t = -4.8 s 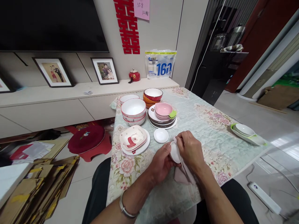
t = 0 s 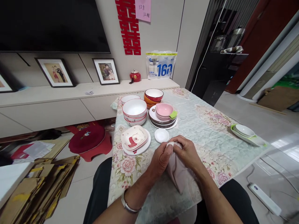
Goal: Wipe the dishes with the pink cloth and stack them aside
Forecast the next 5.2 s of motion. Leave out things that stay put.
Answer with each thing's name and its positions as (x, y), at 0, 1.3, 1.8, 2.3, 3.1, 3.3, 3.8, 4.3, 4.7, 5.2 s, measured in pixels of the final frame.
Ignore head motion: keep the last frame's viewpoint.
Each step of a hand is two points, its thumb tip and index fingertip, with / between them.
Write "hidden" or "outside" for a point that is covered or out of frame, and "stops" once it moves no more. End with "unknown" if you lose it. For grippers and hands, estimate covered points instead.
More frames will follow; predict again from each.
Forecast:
pink cloth: (177, 170) (180, 169) (179, 167) (179, 167) (181, 165) (178, 169) (176, 169) (182, 163) (179, 165) (176, 170)
left hand: (172, 144)/(175, 146) (176, 151)/(169, 149) (175, 150)/(169, 147) (176, 151)/(169, 148) (174, 147)/(175, 146) (173, 147)/(173, 146) (174, 148)/(173, 146) (176, 149)/(173, 150) stops
right hand: (173, 144)/(169, 143) (173, 142)/(168, 139) (174, 141)/(167, 138) (175, 141)/(168, 138) (175, 140)/(170, 138) (172, 142)/(166, 138) (172, 142)/(166, 138) (177, 137)/(174, 136) (174, 139)/(169, 137) (171, 142)/(165, 139)

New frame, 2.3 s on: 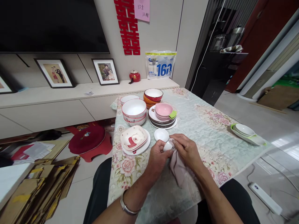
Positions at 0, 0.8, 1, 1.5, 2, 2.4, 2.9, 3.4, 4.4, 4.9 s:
left hand: (175, 151)/(169, 148) (174, 147)/(175, 146) (172, 147)/(173, 146) (173, 148)/(173, 146) (175, 149)/(173, 150) (173, 148)/(171, 149) (173, 148)/(171, 149) (171, 146)/(169, 146) (173, 147)/(171, 144) (173, 147)/(171, 147)
right hand: (174, 141)/(168, 138) (174, 140)/(170, 138) (171, 142)/(165, 138) (171, 142)/(165, 138) (177, 137)/(173, 136) (173, 139)/(168, 136) (171, 142)/(164, 139) (170, 142)/(165, 139) (176, 137)/(172, 137) (171, 141)/(170, 141)

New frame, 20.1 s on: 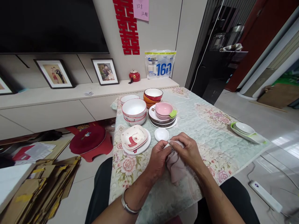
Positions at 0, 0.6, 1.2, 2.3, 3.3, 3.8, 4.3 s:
small white dish: (167, 146) (169, 145) (170, 144) (169, 146) (169, 152) (168, 141) (167, 145)
pink cloth: (177, 165) (177, 164) (178, 163) (181, 167) (180, 171) (173, 170) (173, 178)
left hand: (174, 146)/(172, 147) (172, 144)/(170, 146) (171, 143)/(170, 144) (166, 139)/(169, 138) (169, 141)/(174, 147) (168, 140)/(173, 138) (162, 137)/(172, 136)
right hand: (173, 141)/(172, 142) (173, 140)/(172, 140) (175, 138)/(176, 139) (176, 143)/(172, 143) (173, 146)/(171, 151) (170, 144)/(171, 143) (169, 156)/(167, 152)

